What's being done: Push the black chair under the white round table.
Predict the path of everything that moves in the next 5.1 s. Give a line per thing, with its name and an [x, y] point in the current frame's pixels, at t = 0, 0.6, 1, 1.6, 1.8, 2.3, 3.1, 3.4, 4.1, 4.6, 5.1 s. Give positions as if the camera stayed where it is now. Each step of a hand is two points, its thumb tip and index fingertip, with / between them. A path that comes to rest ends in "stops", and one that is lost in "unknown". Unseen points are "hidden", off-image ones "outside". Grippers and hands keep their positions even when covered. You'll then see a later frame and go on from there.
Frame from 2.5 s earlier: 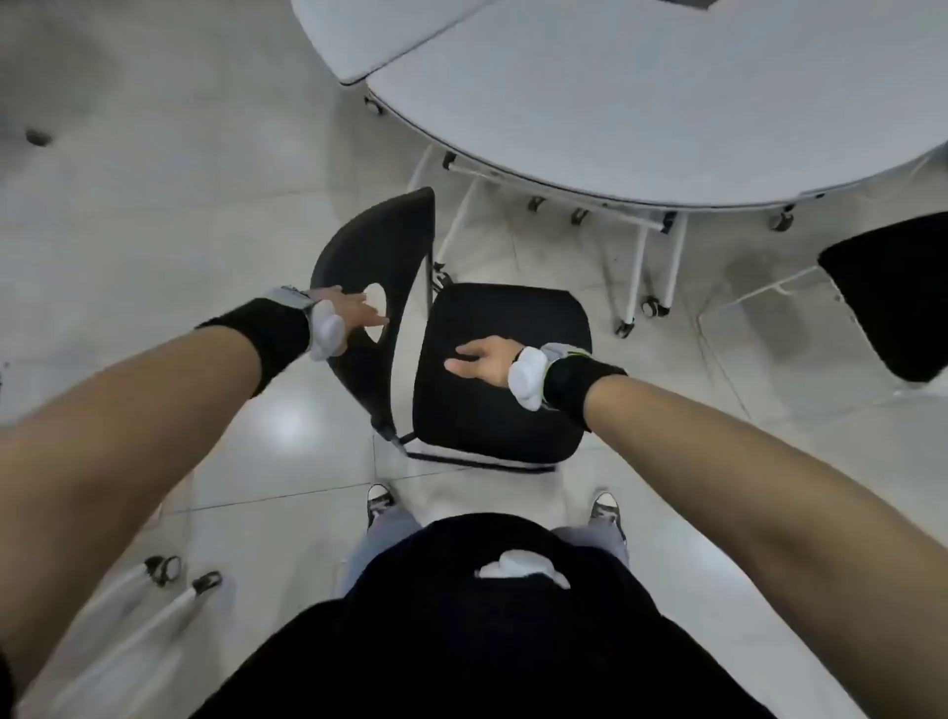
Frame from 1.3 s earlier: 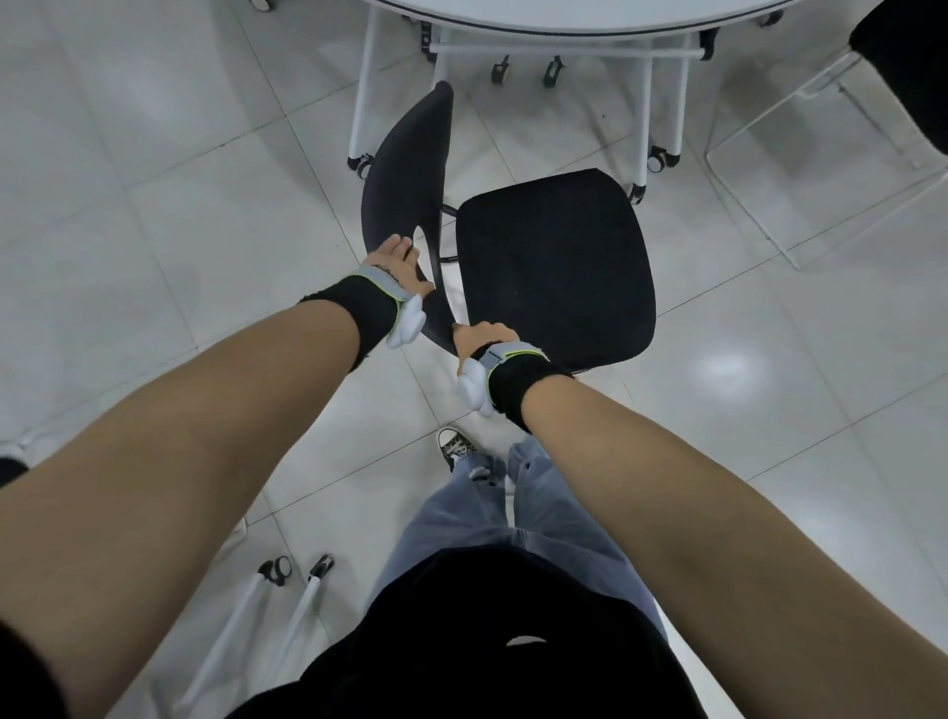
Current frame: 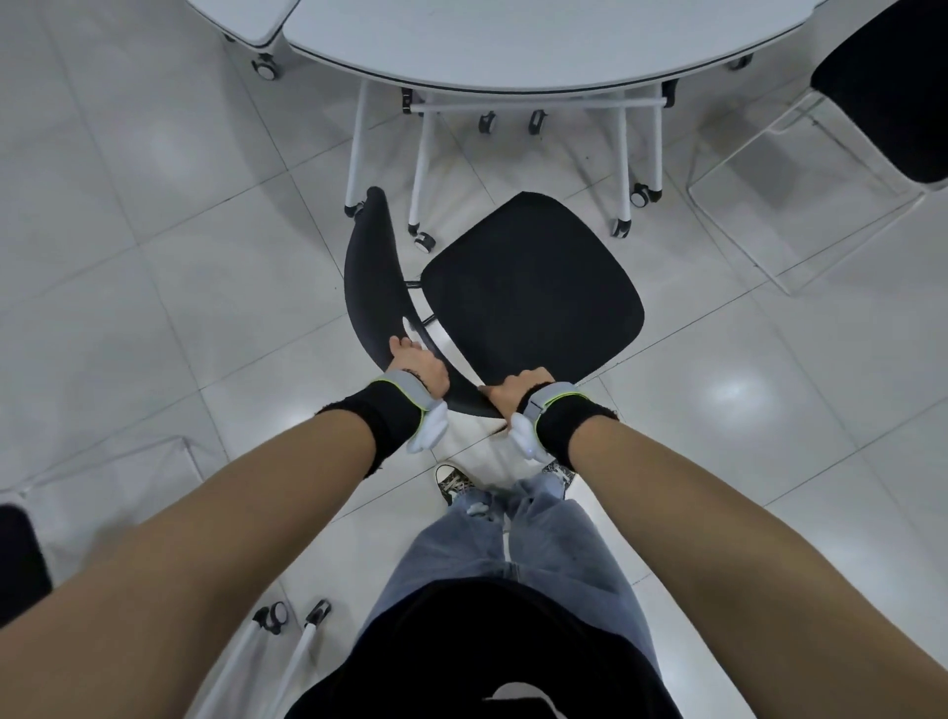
all-black chair with curved backrest: [496, 304] [557, 297] [559, 292] [547, 298] [549, 300] [543, 300] [573, 248] [578, 213] [565, 135] [565, 105] [568, 88]
left hand: [438, 365]/[424, 363] [509, 374]/[547, 349] [483, 320]/[462, 319] [465, 387]/[466, 384] [478, 395]/[475, 376] [483, 360]/[475, 357] [511, 349]/[528, 338] [513, 312]/[536, 291] [515, 221]/[534, 212] [526, 174]/[540, 165] [524, 148]/[542, 140]
right hand: [498, 409]/[482, 390] [667, 389]/[651, 375] [592, 401]/[573, 375] [630, 400]/[594, 368] [608, 406]/[590, 384] [572, 415]/[544, 381] [611, 373]/[591, 352] [615, 330]/[595, 313] [603, 241]/[580, 225] [607, 198]/[585, 185] [607, 161]/[588, 157]

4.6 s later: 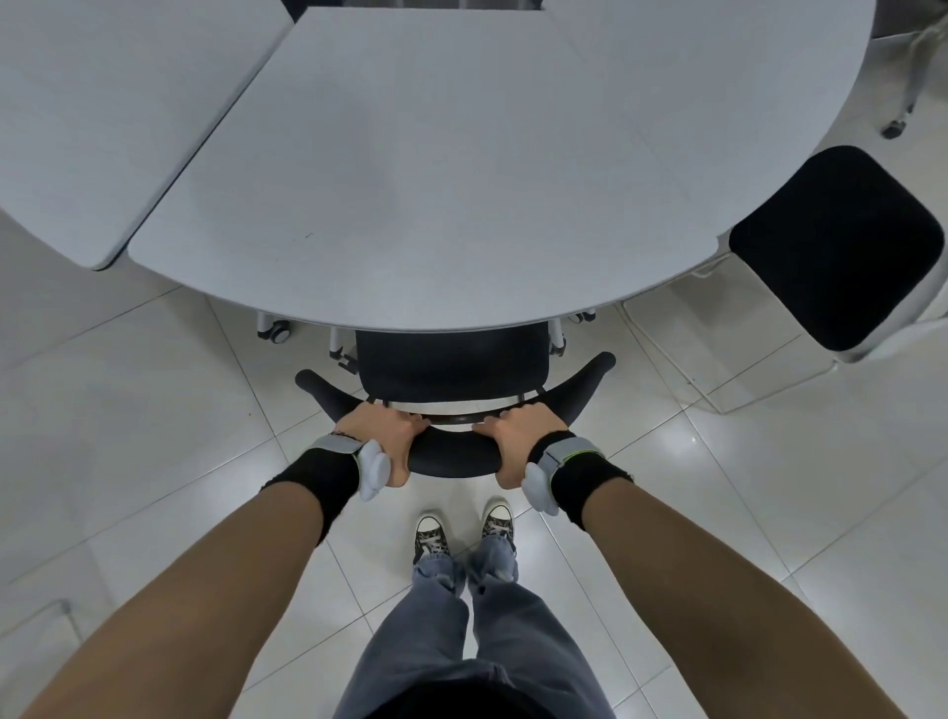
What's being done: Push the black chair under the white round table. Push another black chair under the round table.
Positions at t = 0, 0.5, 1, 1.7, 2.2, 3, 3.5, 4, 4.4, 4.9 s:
all-black chair with curved backrest: [453, 374] [453, 361] [451, 358] [453, 351] [649, 296] stops
left hand: [408, 457]/[429, 430] [408, 418]/[433, 393] [405, 404]/[428, 382] [442, 423]/[460, 375] [731, 457]/[716, 408] outside outside outside outside outside
right hand: [502, 478]/[483, 441] [503, 430]/[487, 406] [499, 421]/[482, 395] [502, 421]/[491, 381] [864, 469]/[863, 426] outside outside outside outside outside

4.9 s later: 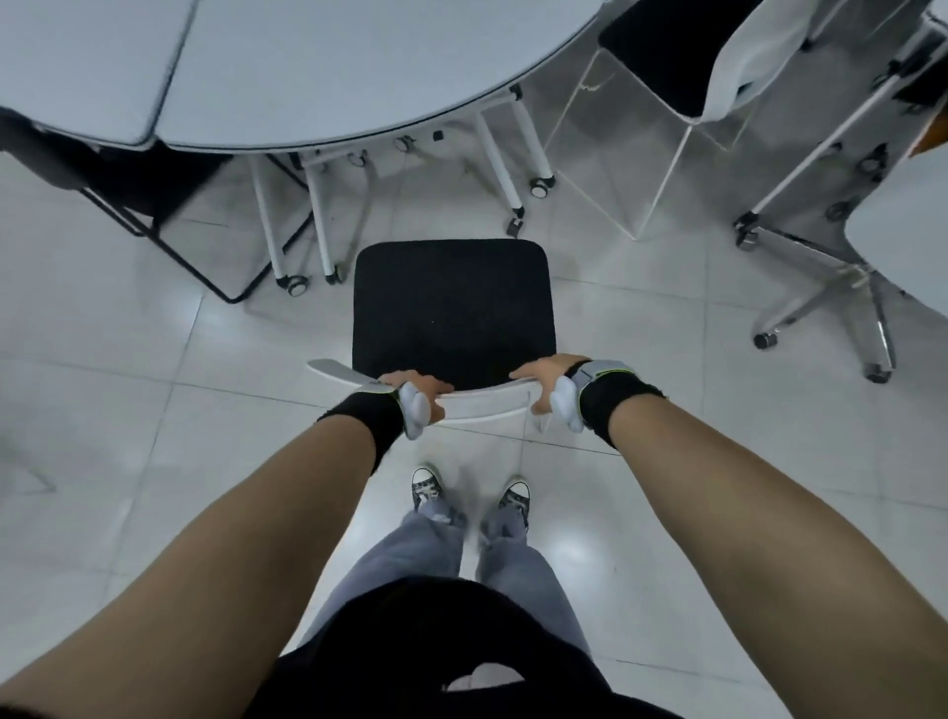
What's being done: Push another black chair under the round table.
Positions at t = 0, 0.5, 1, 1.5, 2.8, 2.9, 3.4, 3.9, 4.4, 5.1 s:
white-backed chair with black seat: [452, 334] [455, 336] [449, 324] [435, 291] [417, 238] [415, 236] [418, 237] [421, 239] [423, 238] [430, 235]
left hand: [437, 409]/[448, 386] [420, 402]/[456, 389] [414, 372]/[447, 362] [400, 319]/[426, 310] [382, 214]/[408, 211] [379, 210]/[407, 207] [380, 183]/[406, 187] [384, 176]/[402, 179] [382, 161]/[398, 168] [384, 142]/[399, 146]
right hand: [534, 412]/[513, 374] [535, 389]/[508, 377] [524, 364]/[501, 358] [508, 304]/[483, 305] [482, 190]/[456, 203] [479, 189]/[455, 199] [476, 172]/[453, 180] [478, 162]/[457, 172] [478, 146]/[453, 159] [480, 123]/[464, 139]

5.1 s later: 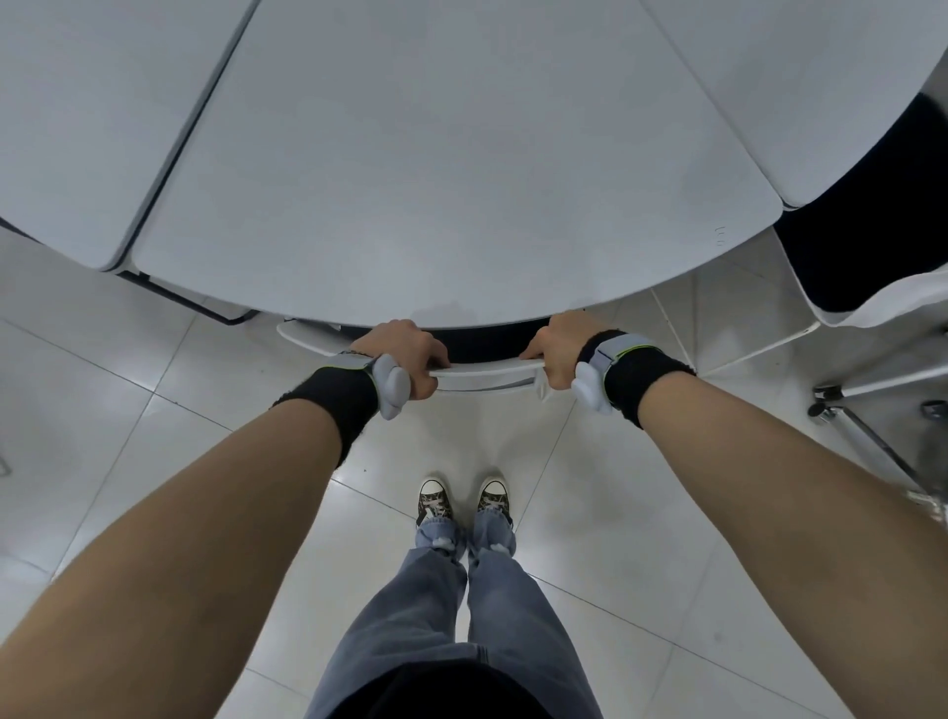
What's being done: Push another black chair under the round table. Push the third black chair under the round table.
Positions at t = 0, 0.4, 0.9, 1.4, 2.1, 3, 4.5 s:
white-backed chair with black seat: [467, 348] [474, 347] [641, 315] stops
white-backed chair with black seat: [877, 230] [877, 230] [877, 230] [877, 230] [877, 230] [877, 201] [833, 191]
left hand: [423, 377]/[444, 369] [426, 390]/[446, 380] [600, 431]/[633, 371] outside outside outside outside
right hand: [561, 373]/[533, 364] [558, 395]/[522, 379] [731, 457]/[735, 395] outside outside outside outside

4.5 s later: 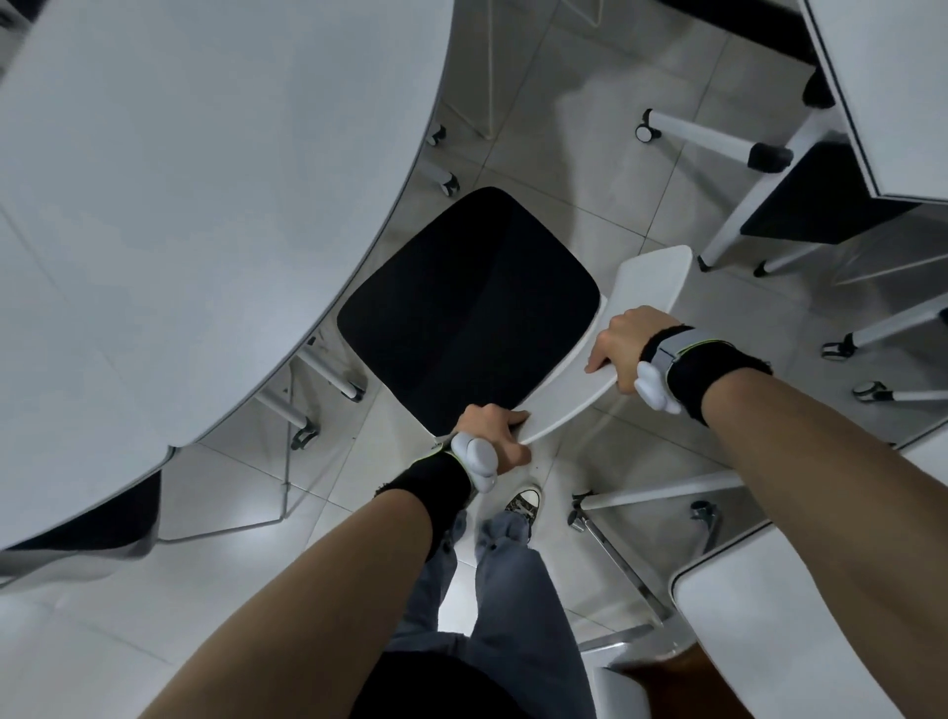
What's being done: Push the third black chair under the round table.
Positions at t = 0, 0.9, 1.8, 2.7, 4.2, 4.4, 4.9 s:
white-backed chair with black seat: [481, 326] [479, 305] [453, 279] [445, 277] [419, 271] stops
left hand: [522, 451]/[530, 410] [528, 425]/[525, 384] [514, 351]/[506, 317] [487, 331]/[483, 315] [390, 278]/[395, 276] [380, 278]/[374, 279] [395, 287]/[385, 277]
right hand: [627, 388]/[586, 368] [614, 347]/[591, 341] [576, 246]/[549, 257] [545, 230]/[529, 241] [462, 185]/[444, 206] [452, 179]/[437, 201] [470, 187]/[451, 205]

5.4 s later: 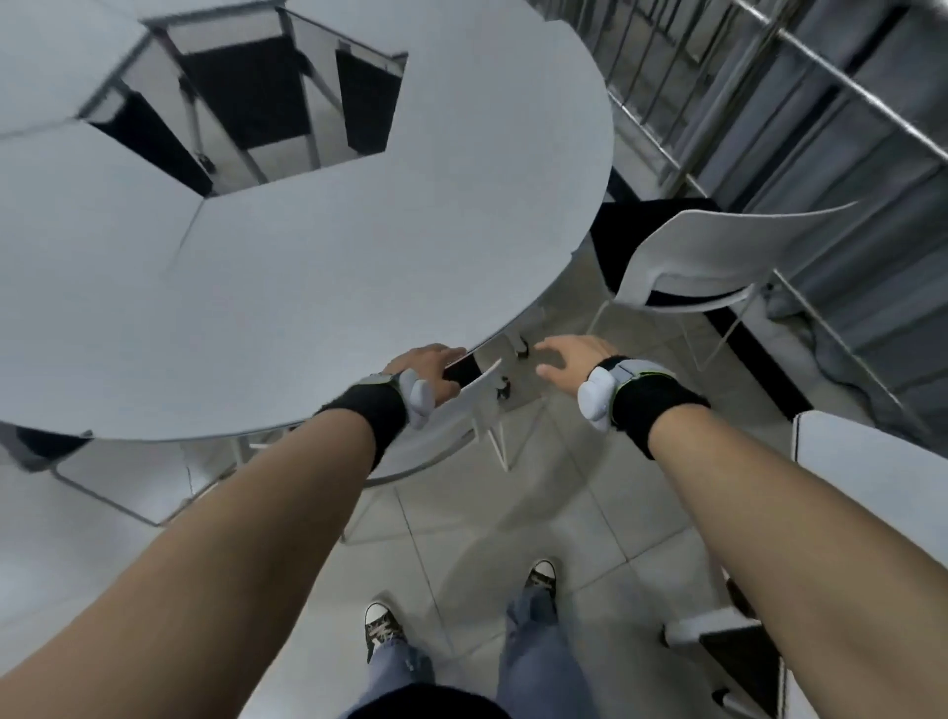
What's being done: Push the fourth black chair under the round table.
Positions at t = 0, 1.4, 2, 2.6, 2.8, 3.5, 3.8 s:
white-backed chair with black seat: [681, 252] [681, 252] [666, 251] [665, 252] [660, 247] [639, 229] [626, 223]
left hand: [453, 390]/[460, 355] [740, 220]/[722, 188] [755, 225]/[736, 225] [751, 219]/[729, 225] [746, 215]/[725, 222] [732, 197]/[719, 205] [748, 182]/[730, 194]
right hand: [537, 369]/[539, 347] [825, 208]/[806, 175] [835, 222]/[789, 212] [815, 202]/[797, 216] [818, 191]/[786, 203] [792, 159]/[760, 172] [774, 142]/[748, 156]

